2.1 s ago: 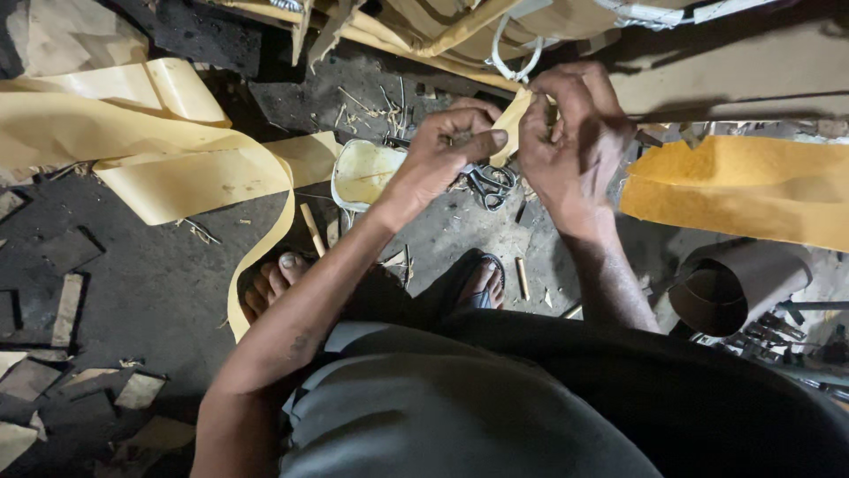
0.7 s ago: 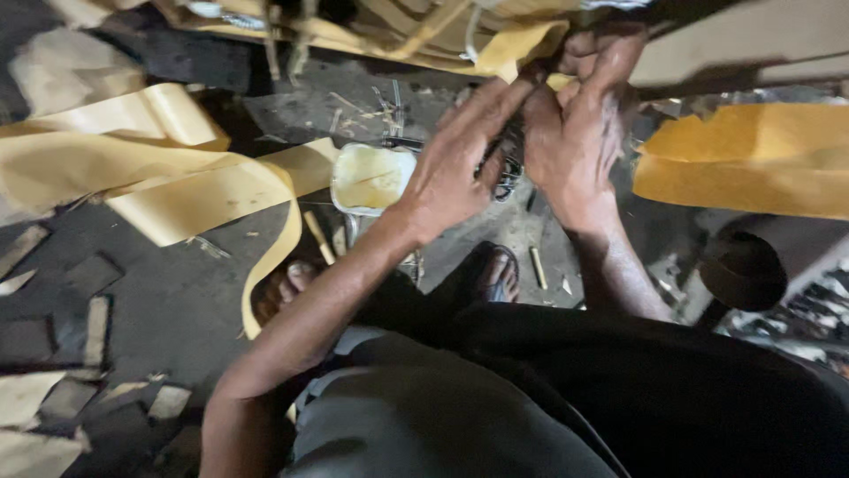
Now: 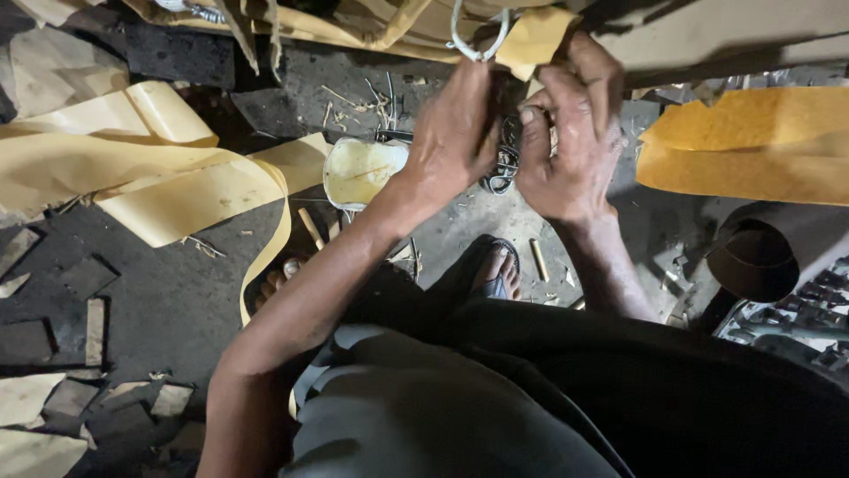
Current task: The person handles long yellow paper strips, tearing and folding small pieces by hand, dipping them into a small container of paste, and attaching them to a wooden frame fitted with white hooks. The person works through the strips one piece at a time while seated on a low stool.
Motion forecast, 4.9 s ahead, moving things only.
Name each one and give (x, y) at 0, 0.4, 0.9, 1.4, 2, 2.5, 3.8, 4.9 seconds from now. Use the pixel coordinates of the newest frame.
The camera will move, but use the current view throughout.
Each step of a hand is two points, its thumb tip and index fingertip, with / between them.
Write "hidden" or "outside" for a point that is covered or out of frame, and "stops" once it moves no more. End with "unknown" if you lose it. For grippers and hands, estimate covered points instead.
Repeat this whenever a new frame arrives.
short yellow paper strip: (533, 40) (535, 65) (532, 75) (503, 136) (499, 92) (484, 79) (527, 81) (526, 54)
left hand: (486, 112)/(495, 40) (493, 101)/(492, 49) (487, 92)/(542, 14) (498, 91)/(490, 73) (473, 128)/(469, 100) (450, 118)/(455, 91) (478, 97)/(523, 38) (511, 55)/(507, 60)
right hand: (544, 102)/(549, 67) (557, 105)/(563, 40) (519, 132)/(533, 93) (516, 150)/(506, 157) (554, 122)/(555, 98) (518, 85)/(526, 69) (495, 141)/(533, 94) (526, 78)/(548, 71)

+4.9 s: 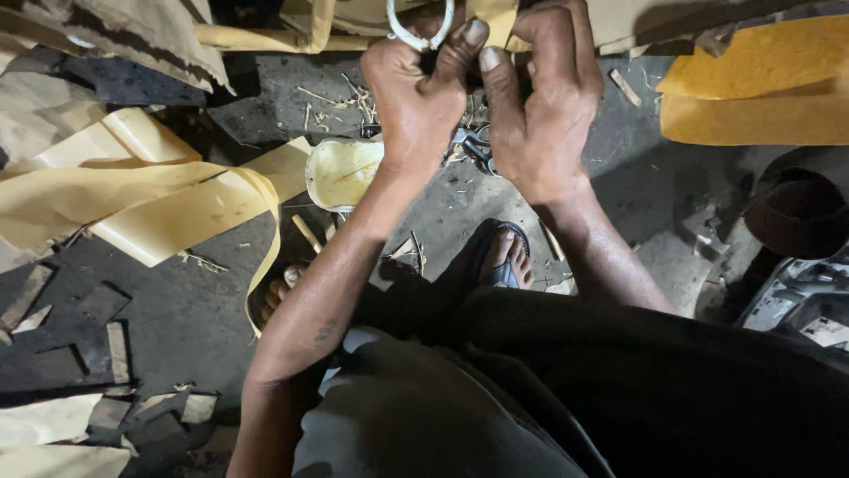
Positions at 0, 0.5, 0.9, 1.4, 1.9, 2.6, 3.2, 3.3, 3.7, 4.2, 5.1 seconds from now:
short yellow paper strip: (494, 20) (511, 31) (524, 39) (510, 56) (501, 100) (498, 76) (496, 66) (498, 66) (503, 60) (501, 62) (470, 57)
left hand: (479, 23)/(476, 30) (473, 70)/(488, 17) (500, 49)/(526, 10) (489, 45)/(483, 36) (462, 70)/(453, 69) (466, 55)/(472, 41) (482, 28)/(474, 56) (482, 26)/(470, 57) (477, 33)/(466, 50) (450, 67)/(468, 32) (452, 67)/(451, 26)
right hand: (495, 47)/(517, 36) (519, 16)/outside (523, 119)/(527, 84) (514, 82)/(495, 80) (416, 208)/(423, 157) (392, 223)/(387, 194) (479, 147)/(499, 118) (491, 133)/(510, 114) (496, 80)/(512, 82) (531, 58)/(523, 51) (496, 107)/(489, 40)

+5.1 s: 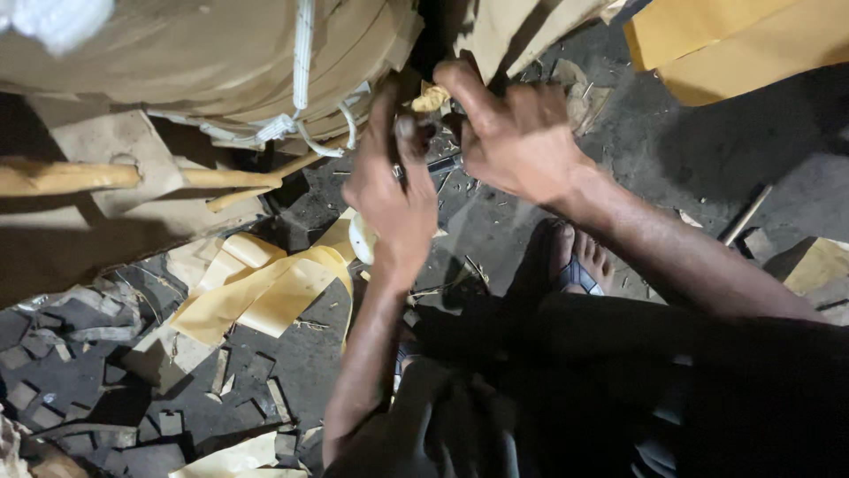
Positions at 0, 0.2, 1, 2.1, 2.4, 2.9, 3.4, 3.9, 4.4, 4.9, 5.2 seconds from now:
long yellow paper strip: (259, 287) (259, 287) (259, 287) (285, 269) (297, 294) (291, 288) (286, 275) (281, 281) (264, 295) (228, 275) (228, 275)
folded yellow paper strip: hidden hidden hidden hidden hidden hidden hidden hidden (515, 218) (471, 250) (467, 251)
left hand: (413, 118)/(403, 81) (426, 117)/(430, 82) (378, 204)/(356, 174) (342, 293)/(302, 277) (301, 320)/(268, 314) (337, 305)/(303, 290) (436, 294)/(429, 284) (430, 298)/(428, 295) (326, 326)/(340, 316) (450, 280)/(430, 246) (407, 278)/(416, 264)
right hand: (491, 117)/(446, 72) (495, 123)/(457, 68) (485, 132)/(470, 72) (451, 317)/(420, 294) (481, 302)/(454, 280) (465, 280)/(447, 289) (530, 231)/(504, 216) (534, 203)/(529, 205) (547, 176)/(543, 178) (501, 208)/(484, 201) (526, 218)/(511, 203)

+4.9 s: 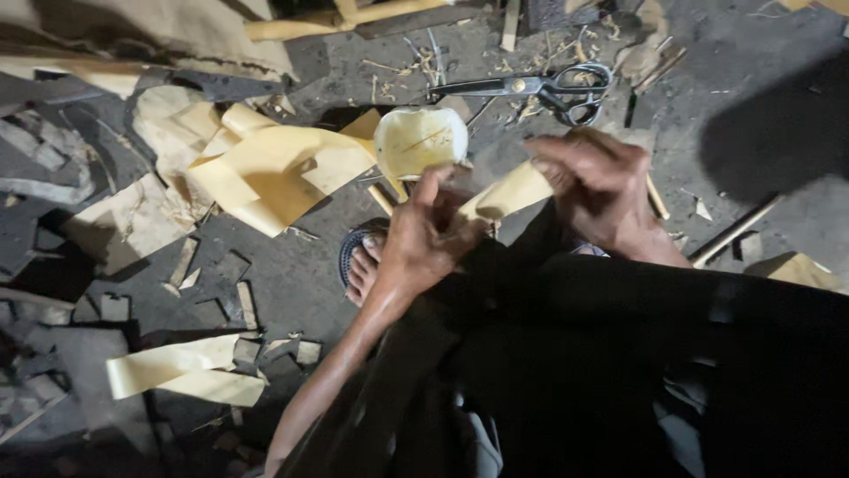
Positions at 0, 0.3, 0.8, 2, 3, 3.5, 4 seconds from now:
folded yellow paper strip: (507, 194) (498, 194) (485, 197) (462, 204) (383, 207) (438, 217) (483, 133)
left hand: (478, 220)/(462, 179) (423, 209)/(436, 196) (439, 201)/(427, 177) (429, 185)/(428, 180) (350, 195)/(351, 188) (419, 186)/(416, 180) (479, 102)/(445, 42)
right hand: (549, 155)/(537, 143) (571, 173)/(563, 152) (564, 194)/(554, 177) (497, 216)/(488, 188) (482, 208)/(471, 165) (476, 170)/(463, 142) (506, 86)/(499, 75)

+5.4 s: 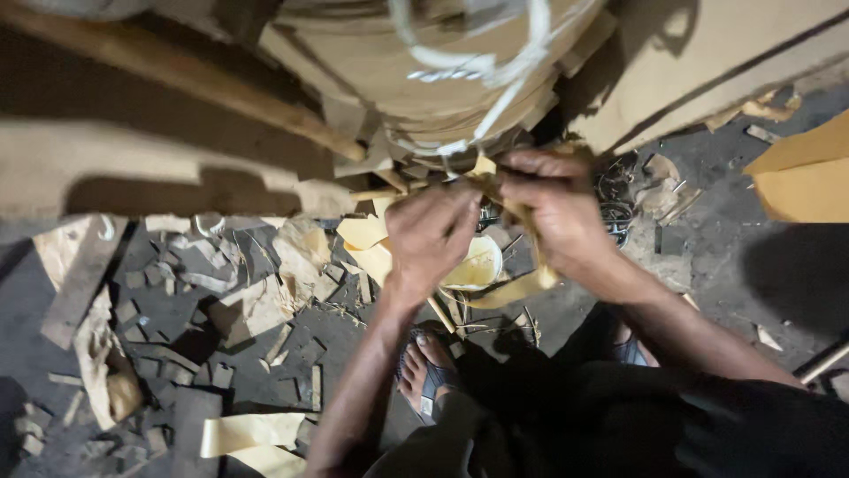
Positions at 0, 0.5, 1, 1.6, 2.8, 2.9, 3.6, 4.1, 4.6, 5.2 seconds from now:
folded yellow paper strip: (511, 210) (536, 207) (455, 170) (535, 126) (514, 174) (506, 171) (506, 176) (503, 175) (497, 189) (491, 197)
left hand: (469, 190)/(475, 174) (483, 192)/(474, 165) (505, 173)/(491, 158) (493, 158)/(493, 147) (521, 187)/(505, 167) (518, 183)/(516, 183) (488, 186)/(489, 181) (482, 192)/(484, 183) (486, 217)/(487, 201) (491, 178)/(497, 194)
right hand: (498, 185)/(490, 172) (508, 165)/(508, 163) (504, 177)/(474, 168) (540, 155)/(495, 148) (515, 145)/(510, 139) (508, 153)/(496, 143) (520, 139)/(524, 135) (517, 187)/(504, 140) (527, 172)/(505, 151) (527, 165)/(500, 155)

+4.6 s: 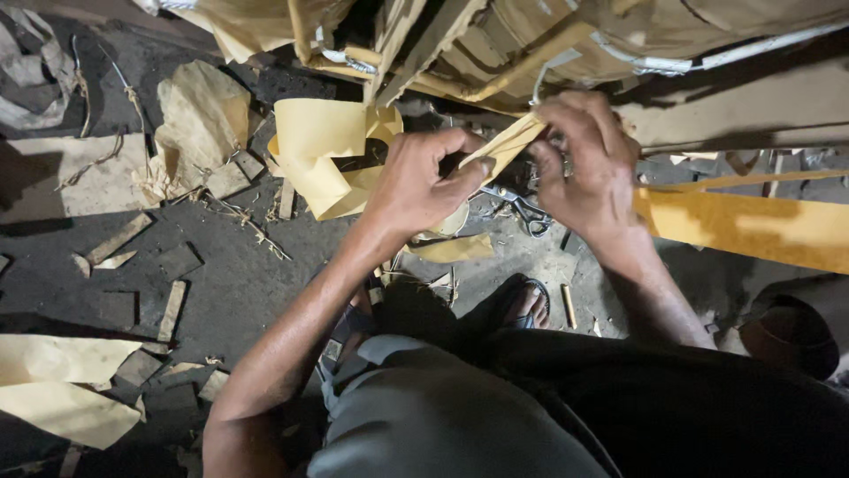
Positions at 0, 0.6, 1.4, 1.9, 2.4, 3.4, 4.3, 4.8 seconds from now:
folded yellow paper strip: (507, 143) (505, 148) (575, 72) (540, 108) (546, 113) (512, 128) (596, 101) (588, 84)
left hand: (478, 168)/(481, 152) (516, 129)/(508, 148) (544, 103)/(547, 98) (511, 135)/(514, 118) (523, 121)/(514, 122) (501, 134)/(493, 133) (544, 110)/(548, 96) (539, 102)/(548, 112)
right hand: (543, 139)/(548, 108) (551, 132)/(544, 110) (573, 151)/(581, 103) (525, 145)/(536, 110) (558, 130)/(581, 96) (546, 115)/(555, 104) (570, 100)/(597, 91) (574, 174)/(586, 114)

